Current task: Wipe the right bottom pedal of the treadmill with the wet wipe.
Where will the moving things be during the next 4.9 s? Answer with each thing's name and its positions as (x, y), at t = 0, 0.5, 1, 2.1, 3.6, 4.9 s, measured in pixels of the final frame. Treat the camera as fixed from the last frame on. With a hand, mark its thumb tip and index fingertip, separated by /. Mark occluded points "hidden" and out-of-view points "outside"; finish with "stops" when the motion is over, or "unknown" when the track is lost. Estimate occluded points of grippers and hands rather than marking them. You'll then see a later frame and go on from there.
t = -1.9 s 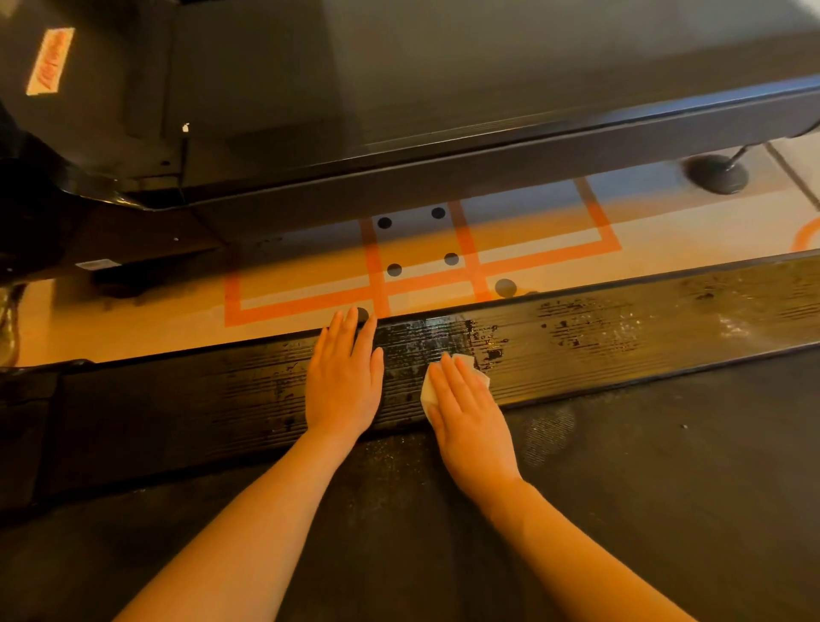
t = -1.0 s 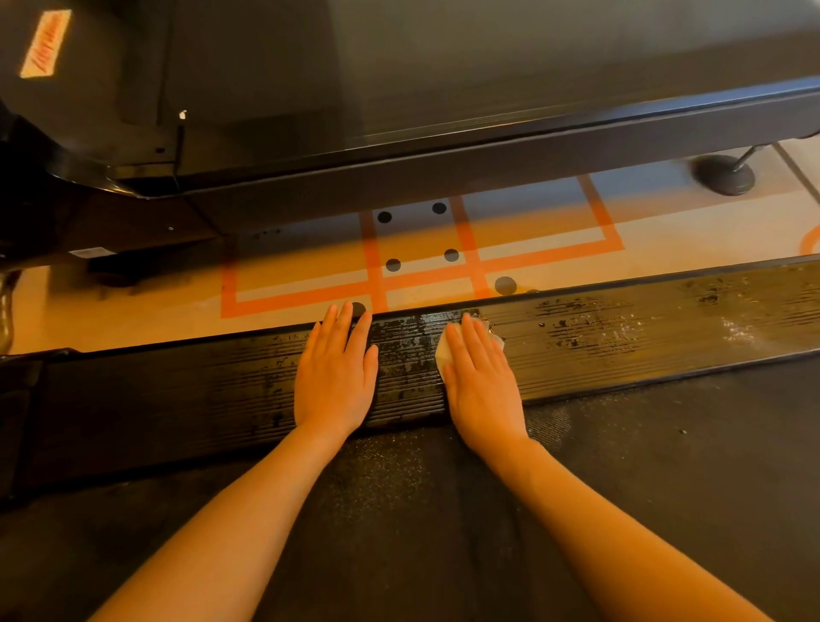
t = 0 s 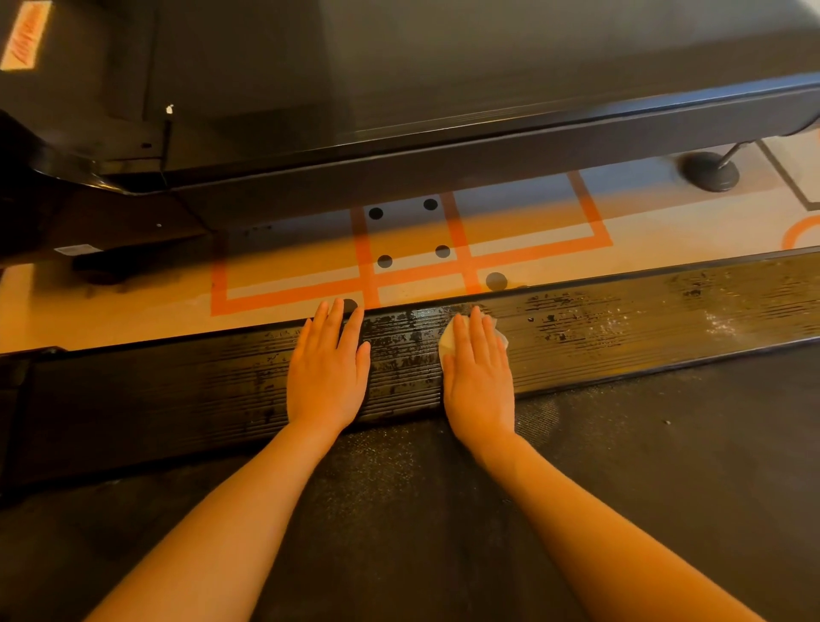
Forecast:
white wet wipe: (470, 342) (475, 352) (485, 365) (503, 334) (527, 371) (543, 324)
left hand: (365, 338)/(353, 302) (371, 353)/(361, 316) (428, 350)/(426, 311) (427, 358)/(423, 323) stops
right hand: (447, 350)/(463, 311) (452, 362)/(466, 322) (461, 388)/(474, 346) (482, 341)/(496, 302) (505, 382)/(516, 344) (522, 330)/(531, 295)

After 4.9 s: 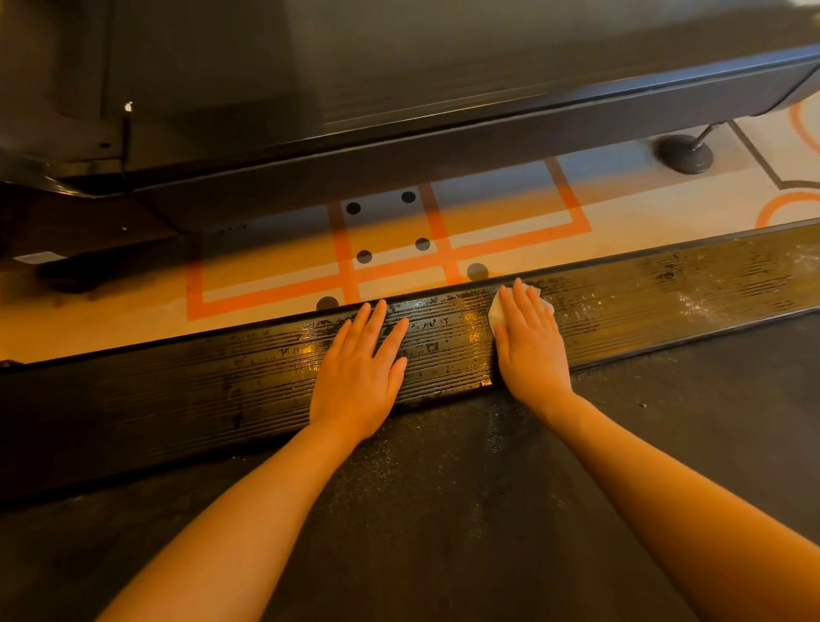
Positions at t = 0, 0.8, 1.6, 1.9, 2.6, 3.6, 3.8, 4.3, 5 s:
white wet wipe: (518, 313) (526, 349) (516, 341) (531, 336) (543, 316) (562, 324) (558, 295) (576, 330) (589, 327)
left hand: (402, 353)/(396, 319) (449, 322)/(456, 279) (464, 334)/(447, 305) (459, 335)/(445, 308) (460, 337)/(443, 308) (468, 333)/(445, 305) (463, 336)/(443, 306) (467, 336)/(446, 304) (509, 301)/(494, 267)
right hand: (498, 319)/(506, 284) (528, 365)/(525, 311) (506, 370)/(507, 325) (520, 348)/(521, 316) (530, 332)/(528, 294) (547, 339)/(552, 303) (543, 305)/(549, 270) (562, 345)/(564, 309) (575, 342)/(579, 304)

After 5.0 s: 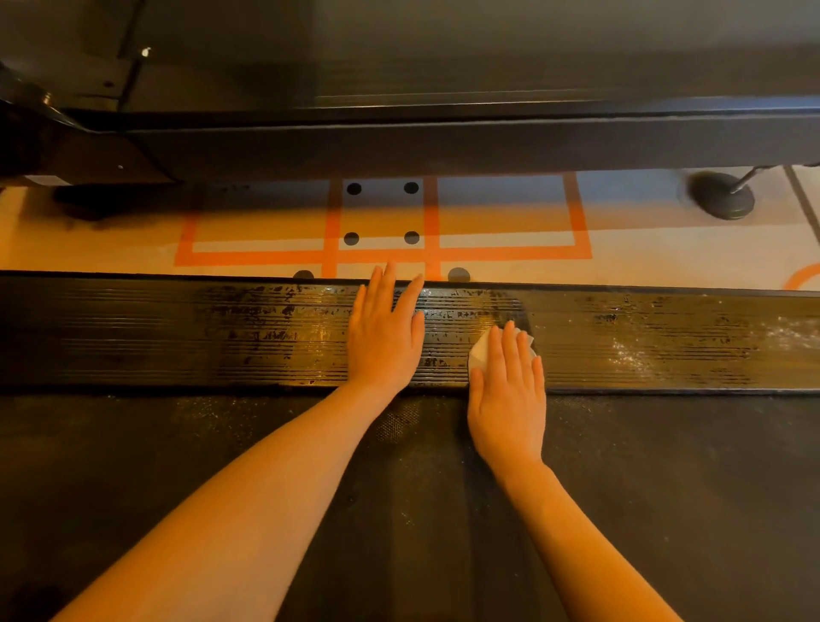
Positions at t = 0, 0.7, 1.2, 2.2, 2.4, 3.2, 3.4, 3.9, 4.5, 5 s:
white wet wipe: (498, 353) (522, 345) (492, 298) (523, 349) (526, 341) (548, 343) (563, 312) (565, 342) (575, 329) (582, 313)
left hand: (418, 308)/(414, 269) (429, 322)/(424, 286) (428, 323)/(422, 286) (428, 323)/(422, 289) (427, 324)/(422, 290) (492, 318)/(495, 280) (491, 321)/(494, 284) (492, 322)/(495, 284) (485, 328)/(487, 296) (483, 328)/(487, 294)
right hand: (476, 365)/(498, 327) (497, 354)/(517, 316) (478, 306)/(484, 266) (502, 363)/(518, 323) (505, 353)/(522, 314) (526, 350)/(549, 313) (544, 317)/(565, 282) (543, 348)/(566, 313) (556, 333)/(579, 300) (566, 313)/(589, 282)

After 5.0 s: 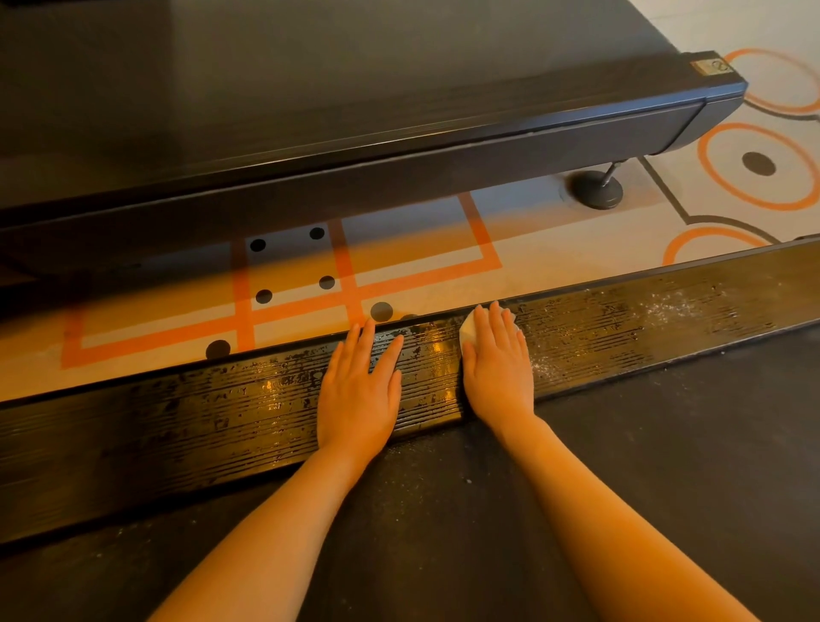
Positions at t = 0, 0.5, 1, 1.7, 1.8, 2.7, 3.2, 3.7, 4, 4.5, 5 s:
white wet wipe: (484, 332) (499, 376) (503, 329) (510, 324) (512, 325) (526, 332) (496, 317) (538, 305) (543, 331) (543, 362) (554, 361)
left hand: (394, 370)/(391, 334) (418, 367)/(420, 331) (425, 361)/(423, 327) (425, 361)/(423, 326) (425, 361)/(422, 326) (427, 358)/(425, 323) (428, 358)/(425, 320) (430, 357)/(426, 316) (430, 358)/(427, 322) (458, 353)/(452, 309) (519, 334)/(507, 287)
right hand: (469, 335)/(484, 301) (480, 384)/(496, 344) (486, 335)/(499, 298) (493, 330)/(506, 295) (494, 332)/(507, 297) (507, 338)/(518, 304) (481, 327)/(479, 291) (523, 306)/(519, 282) (522, 341)/(525, 310) (528, 370)/(533, 329) (577, 373)/(572, 318)

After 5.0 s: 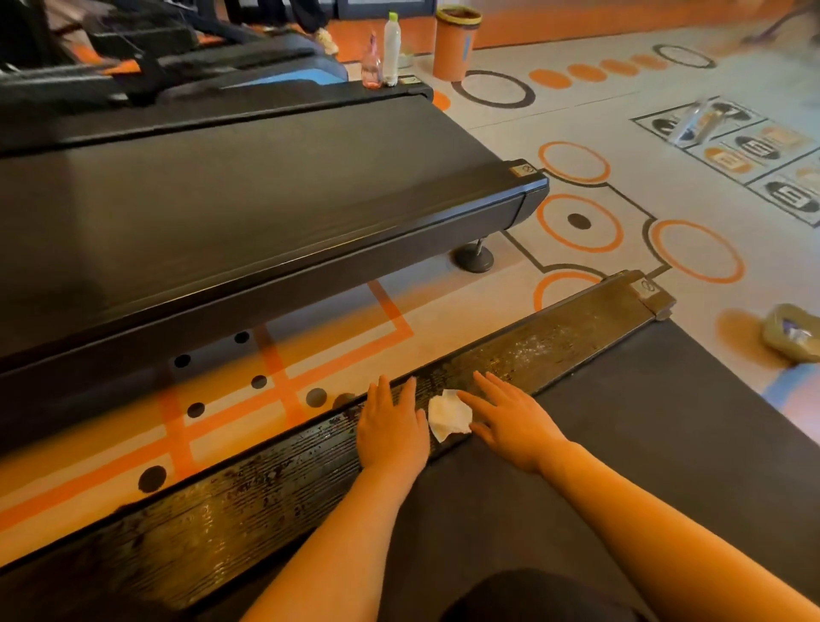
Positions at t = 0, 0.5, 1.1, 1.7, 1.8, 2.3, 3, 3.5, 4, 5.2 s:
white wet wipe: (450, 414) (441, 407) (448, 404) (444, 420) (446, 420) (457, 404) (440, 416) (459, 406) (459, 377) (459, 365)
left hand: (419, 402)/(406, 369) (457, 417)/(436, 379) (457, 404)/(435, 372) (473, 366)/(451, 341) (472, 365)/(451, 340) (467, 378)/(442, 358) (402, 451)/(372, 430) (423, 414)/(401, 391) (430, 410)/(405, 393) (431, 408)/(405, 395)
right hand: (465, 420)/(455, 380) (501, 402)/(489, 363) (528, 389)/(513, 354) (546, 354)/(528, 331) (544, 347)/(525, 326) (538, 346)/(517, 326) (458, 427)/(429, 410) (477, 423)/(454, 399) (470, 389)/(452, 368) (465, 372)/(447, 349)

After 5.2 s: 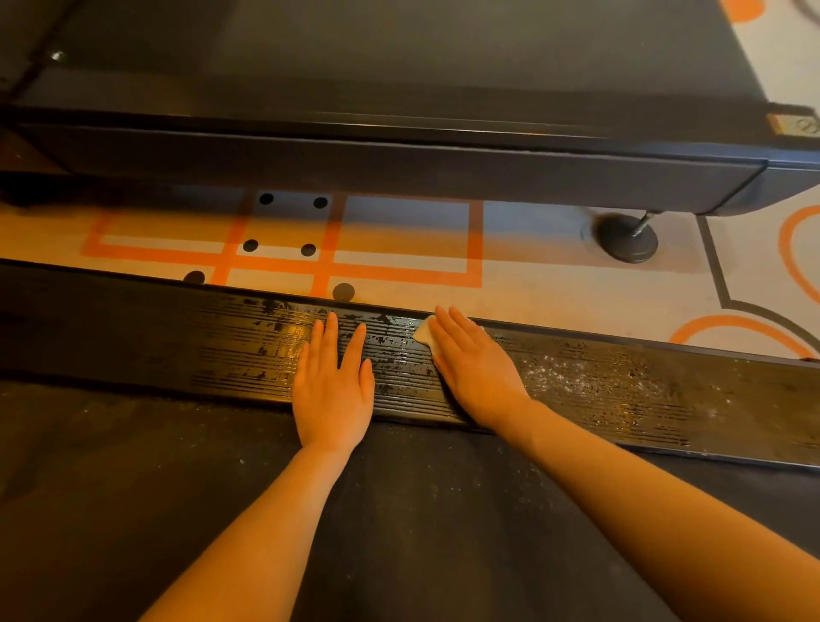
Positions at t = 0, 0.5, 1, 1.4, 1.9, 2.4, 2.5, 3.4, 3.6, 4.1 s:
white wet wipe: (439, 335) (469, 330) (485, 381) (501, 365) (505, 392) (517, 379) (519, 397) (533, 392) (536, 378) (548, 402)
left hand: (362, 359)/(350, 327) (363, 359)/(351, 328) (418, 345)/(410, 307) (433, 367)/(427, 331) stops
right hand: (434, 346)/(434, 306) (465, 338)/(464, 306) (476, 409)/(481, 369) (489, 381)/(501, 339) (490, 420)/(506, 379) (503, 394)/(520, 353) (503, 413)/(522, 373) (518, 409)/(537, 370) (522, 392)/(538, 355) (531, 418)/(548, 380)

